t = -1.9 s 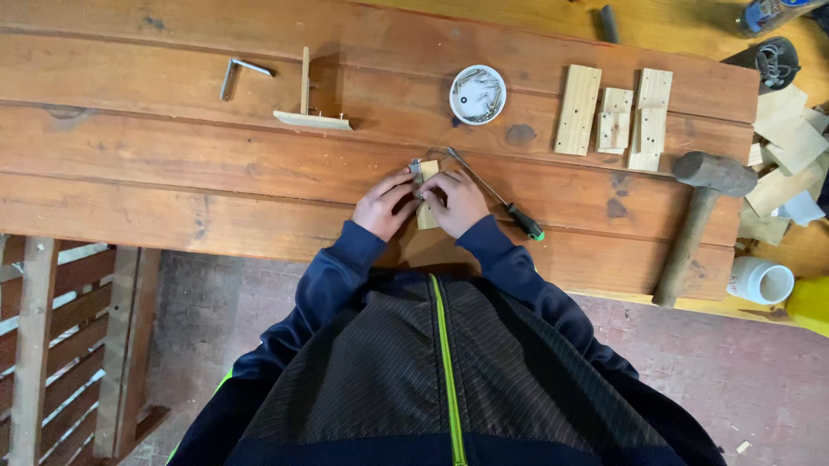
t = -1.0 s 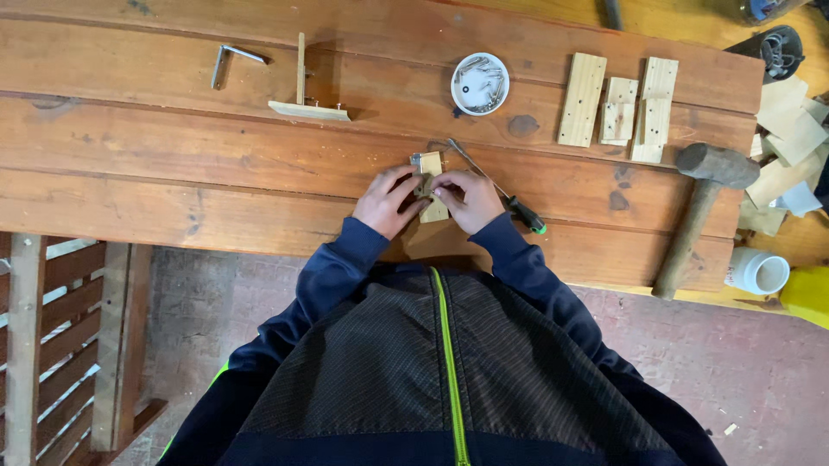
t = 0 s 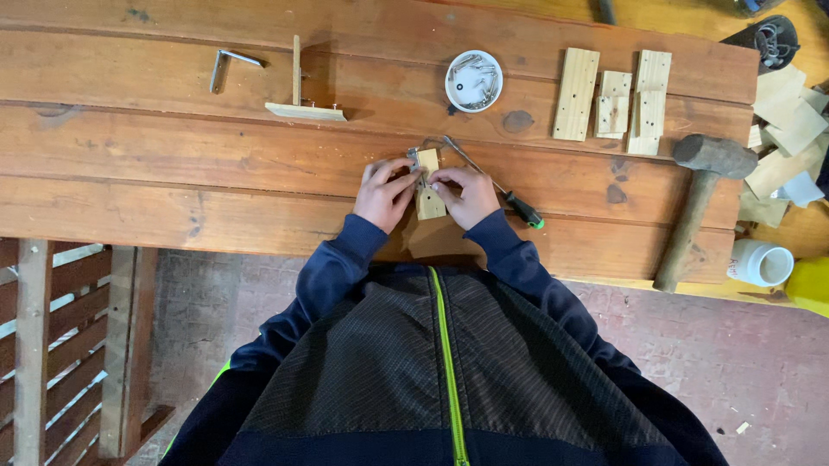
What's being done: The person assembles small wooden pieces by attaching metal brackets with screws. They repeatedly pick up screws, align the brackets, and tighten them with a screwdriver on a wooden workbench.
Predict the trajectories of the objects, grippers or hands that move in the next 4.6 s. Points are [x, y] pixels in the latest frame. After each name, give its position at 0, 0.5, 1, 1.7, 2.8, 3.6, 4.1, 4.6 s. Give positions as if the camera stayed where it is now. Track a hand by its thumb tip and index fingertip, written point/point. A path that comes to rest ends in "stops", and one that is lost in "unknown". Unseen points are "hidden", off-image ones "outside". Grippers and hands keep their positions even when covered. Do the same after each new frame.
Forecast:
black and green screwdriver: [500, 190] [500, 190] [500, 190] [527, 184] [462, 197] [468, 199] [466, 199] [472, 173]
small drilled wooden block: [429, 185] [429, 184] [429, 182] [432, 179] [432, 178] [435, 171] [435, 171] [436, 161]
metal angle bracket: [414, 163] [415, 161] [416, 159] [417, 159] [417, 157] [419, 150] [419, 149] [419, 140]
small screw: [425, 183] [420, 180] [421, 182] [424, 178] [426, 180] [427, 173] [426, 171] [429, 162]
left hand: [414, 182]/[422, 171] [418, 185]/[422, 178] [421, 185]/[422, 179] [423, 181]/[424, 179] [426, 181]/[426, 176] [428, 173]/[428, 169] [429, 172]/[429, 168] [429, 161]/[429, 157]
right hand: [433, 186]/[430, 182] [425, 185]/[421, 184] [425, 186]/[428, 180] [535, 201]/[566, 186] [467, 213]/[477, 200] [482, 223]/[473, 213] [465, 213]/[473, 199] [485, 191]/[484, 187]

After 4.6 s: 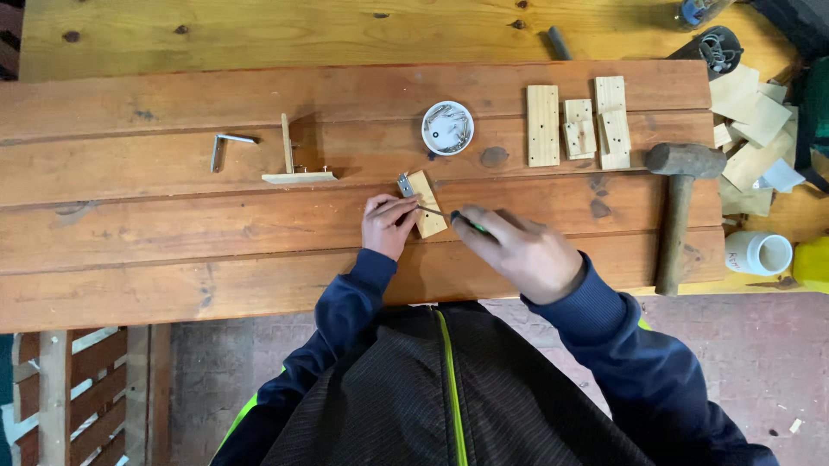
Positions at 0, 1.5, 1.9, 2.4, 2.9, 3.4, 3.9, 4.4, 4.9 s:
black and green screwdriver: [453, 216] [470, 208] [472, 214] [474, 211] [469, 199] [480, 204] [489, 205] [493, 213] [526, 238]
right hand: [468, 230]/[466, 227] [471, 214]/[506, 217] [483, 227]/[480, 223] [468, 215]/[496, 218] [466, 196]/[501, 207] [489, 212]/[477, 210] [485, 214]/[483, 205] [479, 219]/[474, 212] [491, 215]/[507, 197]

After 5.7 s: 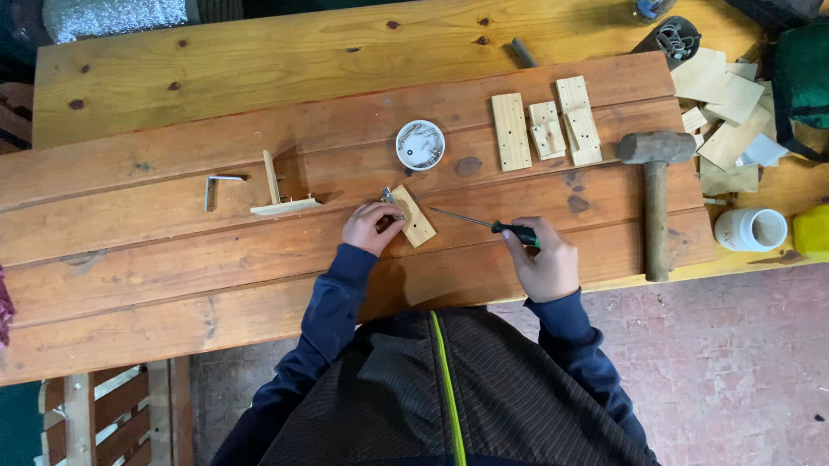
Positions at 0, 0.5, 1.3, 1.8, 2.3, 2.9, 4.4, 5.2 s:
black and green screwdriver: [491, 225] [477, 223] [462, 214] [462, 214] [462, 214] [462, 214] [409, 177] [395, 177]
small screw: hidden hidden hidden [405, 182] [389, 201] stops
left hand: [404, 220]/[400, 215] [403, 221]/[399, 210] [383, 210]/[371, 184] [384, 208]/[378, 192] [384, 208]/[379, 193] [391, 211]/[380, 205] [387, 204]/[386, 203] [388, 206]/[385, 201]
right hand: [507, 233]/[513, 225] [497, 238]/[510, 226] [425, 141]/[426, 142] [408, 188]/[407, 180] [394, 206]/[390, 200] [388, 203]/[390, 198] [430, 174]/[440, 156] [415, 174]/[424, 153]

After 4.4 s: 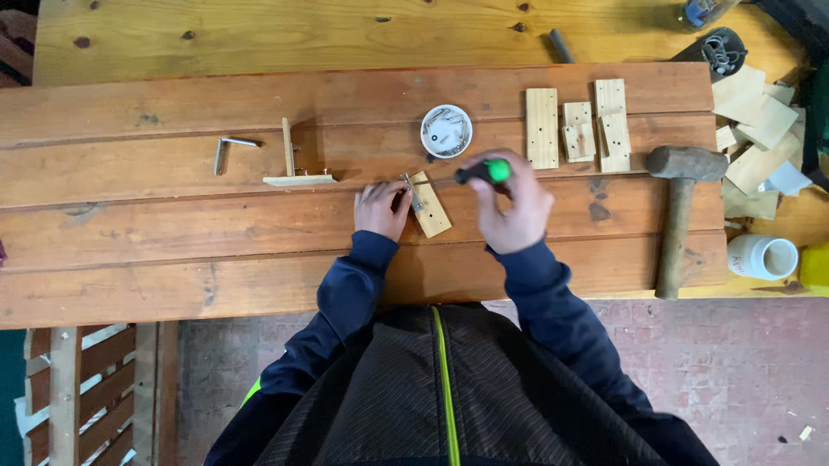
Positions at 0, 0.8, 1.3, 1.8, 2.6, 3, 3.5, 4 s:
black and green screwdriver: [460, 176] [440, 173] [440, 175] [442, 178] [443, 179] [436, 177] [423, 170] [432, 175]
right hand: [473, 172]/[486, 154] [453, 168]/[467, 147] [458, 168]/[473, 150] [463, 171]/[478, 155] [461, 169]/[481, 156] [446, 165]/[478, 143] [434, 157]/[441, 148] [443, 175]/[434, 156]

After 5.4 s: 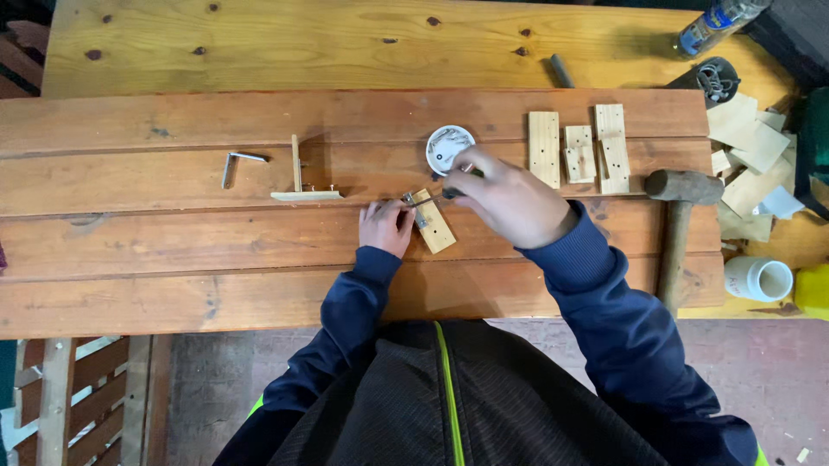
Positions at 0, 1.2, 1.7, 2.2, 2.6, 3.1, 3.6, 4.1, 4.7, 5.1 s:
black and green screwdriver: [447, 194] [442, 189] [438, 193] [430, 197] [431, 190] [482, 204] [473, 220] [466, 215] [477, 219] [468, 222]
left hand: [412, 210]/[408, 214] [413, 211]/[408, 213] [413, 211]/[407, 214] [416, 212]/[408, 214] [417, 212]/[409, 214] [412, 220]/[408, 216] [427, 223]/[418, 219] [430, 227]/[424, 223] stops
right hand: [458, 200]/[449, 181] [448, 193]/[449, 182] [450, 189]/[466, 179] [446, 192]/[448, 197] [432, 194]/[442, 182] [490, 211]/[494, 202] [479, 225]/[488, 222] [477, 214]/[485, 219] [485, 216]/[495, 222] [481, 214]/[488, 229]

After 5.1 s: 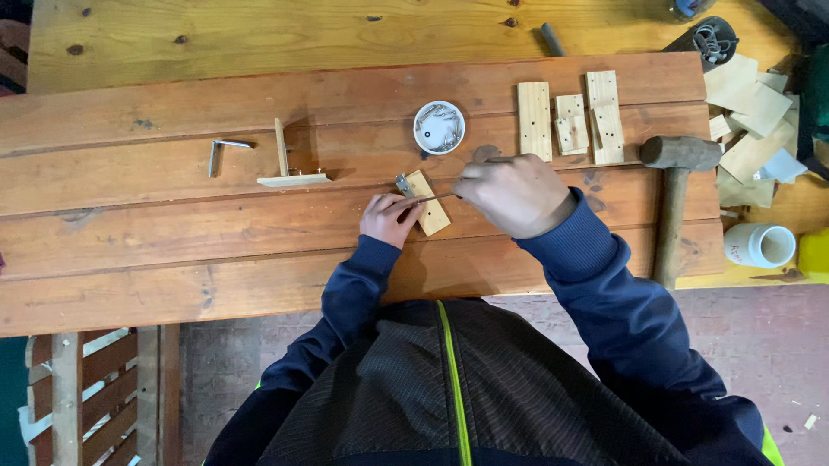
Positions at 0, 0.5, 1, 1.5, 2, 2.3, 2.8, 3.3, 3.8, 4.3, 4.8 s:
black and green screwdriver: [453, 194] [440, 196] [415, 201] [412, 198] [412, 194] [412, 191] [412, 186] hidden hidden hidden [466, 181]
left hand: [422, 204]/[416, 199] [417, 205]/[415, 199] [418, 205]/[416, 199] [417, 205]/[409, 199] [414, 202]/[409, 205] [414, 203]/[409, 205] [415, 203]/[410, 205] [413, 199]/[407, 208] [408, 202]/[400, 209] [417, 198]/[402, 210] [424, 206]/[407, 200]
right hand: [467, 185]/[474, 200] [464, 181]/[466, 201] [425, 195]/[428, 187] [414, 176]/[440, 173] [429, 184]/[413, 183] [399, 173]/[420, 166] [410, 178]/[425, 157] [430, 181]/[422, 186] [422, 160]/[424, 185] [413, 167]/[426, 168] [471, 181]/[479, 171]

